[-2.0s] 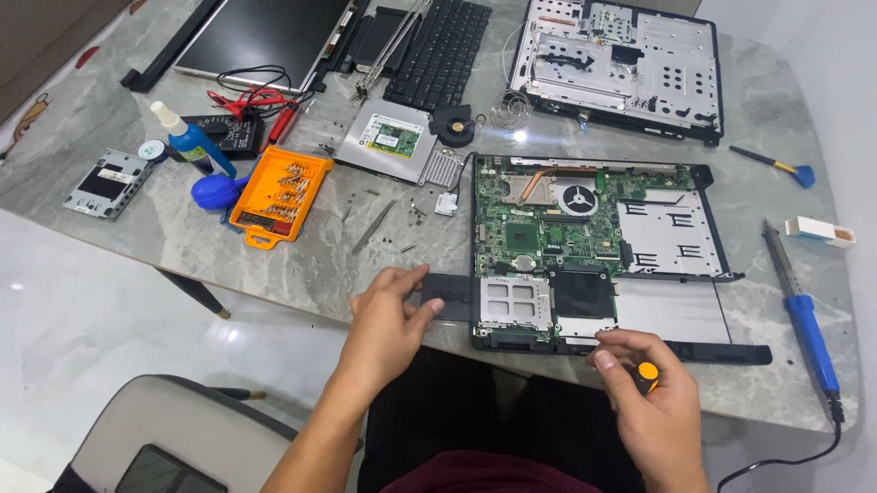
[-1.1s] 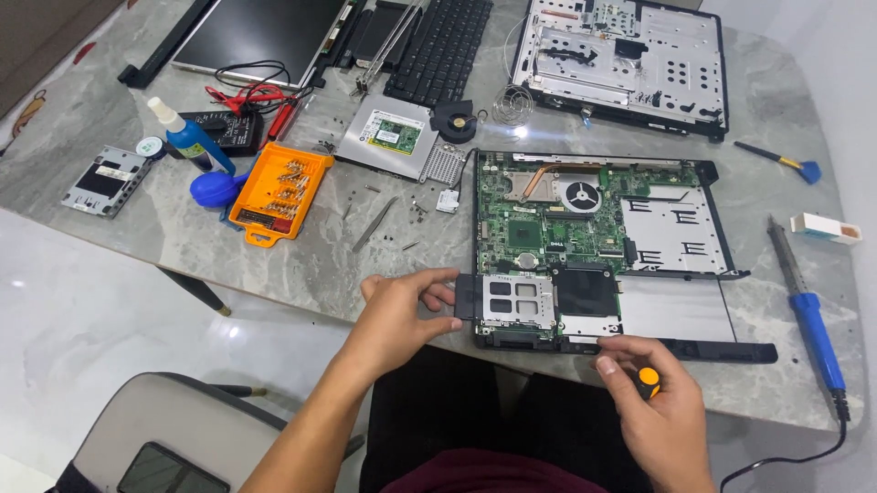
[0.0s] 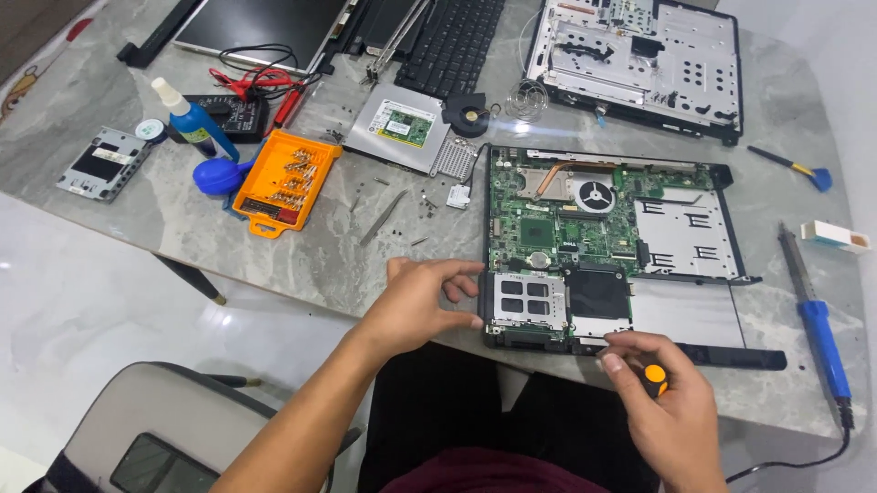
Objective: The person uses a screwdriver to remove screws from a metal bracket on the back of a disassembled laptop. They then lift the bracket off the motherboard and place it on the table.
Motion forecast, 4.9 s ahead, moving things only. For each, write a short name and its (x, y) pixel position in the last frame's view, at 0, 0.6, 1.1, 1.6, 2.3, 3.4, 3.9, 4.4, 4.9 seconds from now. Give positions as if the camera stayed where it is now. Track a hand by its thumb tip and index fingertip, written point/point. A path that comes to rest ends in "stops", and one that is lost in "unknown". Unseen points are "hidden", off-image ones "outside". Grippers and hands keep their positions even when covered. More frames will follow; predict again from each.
laptop base with green motherboard: (615, 256) (617, 257) (617, 244) (622, 250) (627, 264) (595, 272) (587, 285) stops
orange and black screwdriver: (652, 378) (591, 362) (698, 384) (750, 424) (764, 437) (659, 406) (663, 425) (687, 442) (683, 438)
left hand: (484, 330)/(483, 268) (482, 324)/(485, 268) (518, 302)/(510, 259) (611, 363)/(558, 278) (643, 387)/(571, 301) (515, 355)/(499, 290) (517, 371)/(500, 316) (561, 420)/(520, 338) (538, 409)/(509, 328)
right hand: (610, 356)/(607, 343) (565, 352)/(594, 342) (645, 374)/(672, 347) (712, 386)/(716, 381) (715, 396)/(725, 393) (611, 414)/(610, 359) (606, 443)/(591, 379) (639, 468)/(609, 391) (628, 453)/(608, 384)

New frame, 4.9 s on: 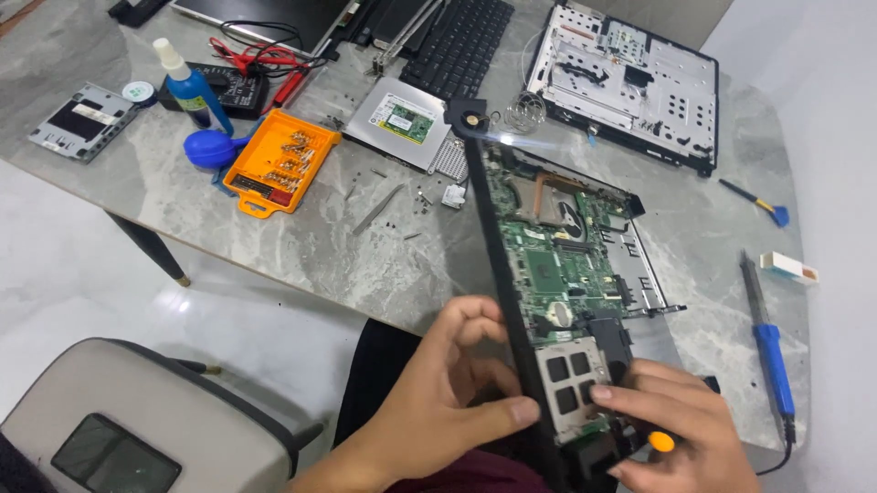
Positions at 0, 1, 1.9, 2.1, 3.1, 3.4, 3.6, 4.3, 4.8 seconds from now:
laptop base with green motherboard: (578, 297) (579, 300) (563, 291) (563, 289) (565, 296) (569, 297) (571, 297) (566, 296) (633, 289)
orange and black screwdriver: (659, 441) (630, 441) (607, 421) (585, 410) (552, 410) (554, 410) (554, 408) (568, 419) (747, 457)
left hand: (532, 405)/(507, 326) (489, 377)/(487, 326) (461, 354)/(453, 344) (453, 346)/(444, 351) (442, 368)/(441, 374) (439, 369)/(435, 375) (445, 354)/(439, 356) (447, 361)/(469, 350) (628, 365)/(623, 358)
right hand: (608, 452)/(592, 387) (577, 450)/(565, 395) (548, 435)/(561, 382) (525, 423)/(540, 380) (508, 410)/(527, 378) (510, 408)/(530, 376) (511, 408)/(529, 373) (522, 412)/(541, 386) (730, 473)/(708, 408)

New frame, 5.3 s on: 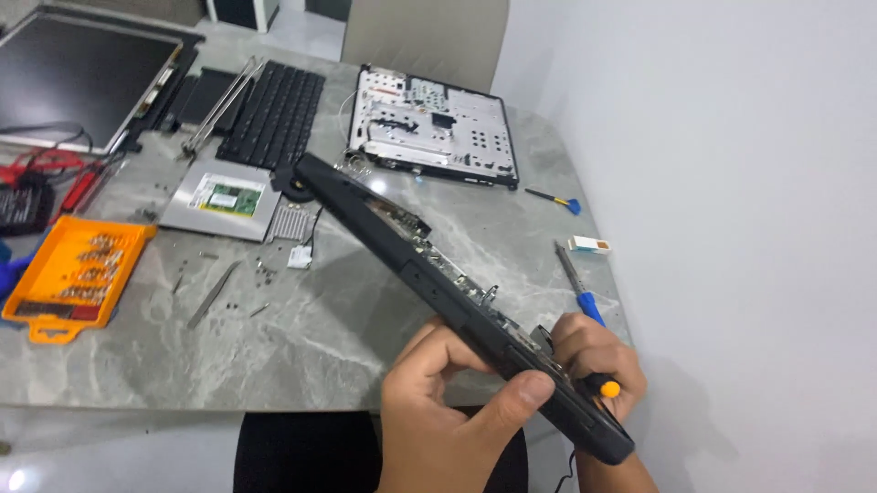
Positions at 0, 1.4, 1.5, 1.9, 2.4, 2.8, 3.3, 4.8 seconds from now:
laptop base with green motherboard: (466, 301) (403, 329) (407, 332) (419, 320) (420, 319) (422, 319) (423, 318) (462, 308)
black Dell slot filler card: hidden hidden hidden hidden (299, 410) (292, 417) (233, 428) (273, 359)
orange and black screwdriver: (606, 388) (457, 441) (437, 443) (414, 429) (406, 427) (414, 423) (416, 421) (426, 398)
left hand: (541, 372)/(497, 388) (338, 409)/(333, 415) (323, 409)/(293, 439) (290, 406)/(265, 368) (298, 417)/(307, 401) (278, 425)/(286, 426) (197, 441)/(206, 433) (296, 387)/(254, 333)
right hand: (595, 389)/(572, 378) (415, 459)/(407, 413) (395, 455)/(385, 417) (384, 442)/(373, 397) (386, 443)/(353, 402) (391, 452)/(398, 377) (390, 453)/(405, 384) (397, 400)/(415, 368)

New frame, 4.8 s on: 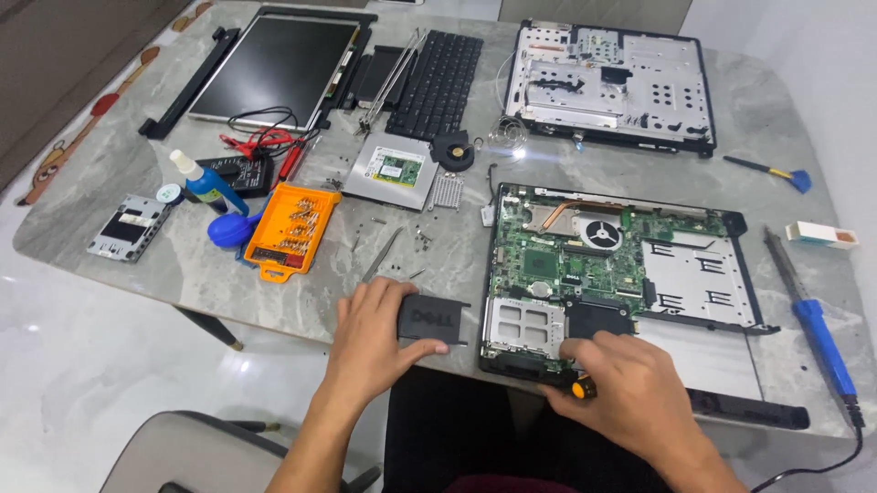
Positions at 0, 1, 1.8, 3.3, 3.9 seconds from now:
laptop base with green motherboard: (628, 296) (634, 275) stops
black Dell slot filler card: (430, 319) (437, 314) (436, 313) (567, 155) (561, 158)
orange and black screwdriver: (581, 389) (615, 387) (573, 369) (577, 359) (579, 357)
small white module with black cable: (488, 215) (482, 203) (469, 208) stops
left hand: (451, 350)/(416, 293) (489, 219)/(491, 193) (448, 338)/(461, 272) (576, 153)/(580, 122) (517, 343)/(514, 303)
right hand: (547, 382)/(571, 355) (572, 370)/(597, 354) (542, 369)/(558, 336) (555, 345)/(573, 338) (549, 357)/(548, 319)

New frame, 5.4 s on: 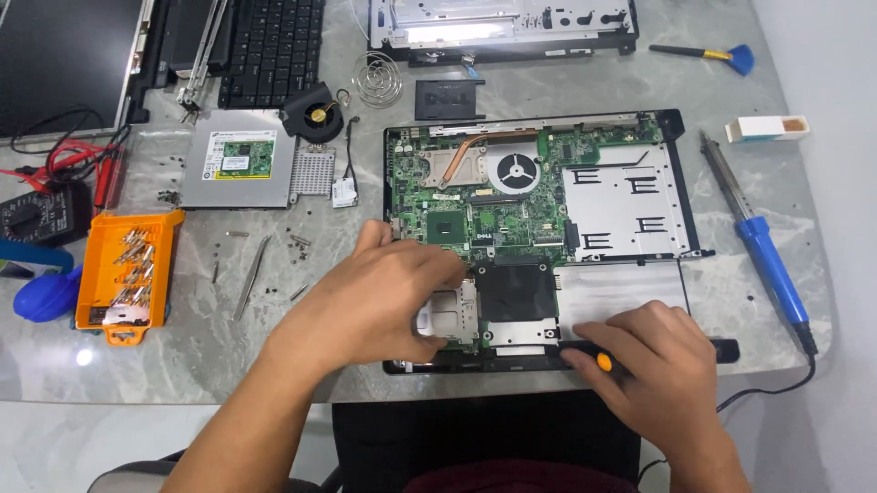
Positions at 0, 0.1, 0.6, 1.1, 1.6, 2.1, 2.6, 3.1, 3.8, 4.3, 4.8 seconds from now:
orange and black screwdriver: (602, 359) (593, 368) (518, 393) (512, 385) (508, 382) (491, 382) (485, 376) (481, 380) (362, 394) (315, 357) (317, 353)
left hand: (426, 343)/(435, 305) (425, 338)/(434, 300) (423, 339)/(427, 301) (426, 348)/(438, 290) (402, 355)/(405, 307) (412, 381)/(391, 300) (414, 382)/(349, 335) (406, 371)/(361, 316) (331, 412)/(330, 395) (280, 369)/(291, 346) (286, 360)/(298, 340)
right hand: (566, 347)/(582, 334) (549, 381)/(567, 342) (485, 372)/(494, 355) (483, 369)/(489, 354) (482, 374)/(487, 353) (466, 377)/(456, 346) (459, 374)/(451, 345) (461, 380)/(450, 349) (418, 435)/(443, 375) (524, 339)/(535, 305) (512, 345)/(517, 310)

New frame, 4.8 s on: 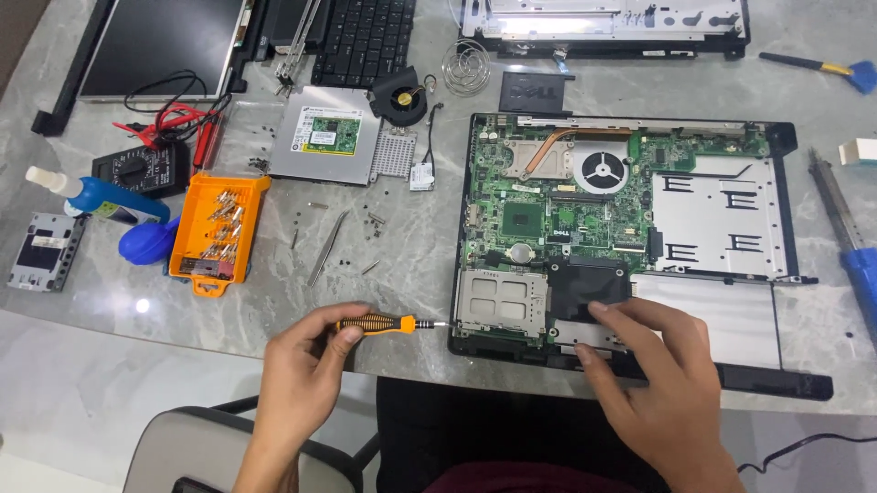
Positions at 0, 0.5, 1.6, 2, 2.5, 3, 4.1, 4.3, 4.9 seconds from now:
orange and black screwdriver: (386, 325) (388, 322) (404, 319) (404, 319) (407, 318) (406, 320) (384, 314) (352, 335) (351, 331)
left hand: (359, 326)/(369, 310) (362, 324)/(373, 308) (417, 328)/(427, 313) (418, 327)/(426, 312) (422, 327)/(429, 312) (422, 329)/(428, 314) (442, 343)/(437, 321) (474, 361)/(459, 342) (476, 363)/(455, 346)
right hand: (586, 344)/(598, 309) (560, 343)/(565, 316) (564, 346)/(563, 321) (562, 346)/(564, 324) (564, 343)/(560, 333) (562, 349)/(535, 334) (539, 368)/(538, 335) (511, 371)/(508, 337) (500, 348)/(513, 342)

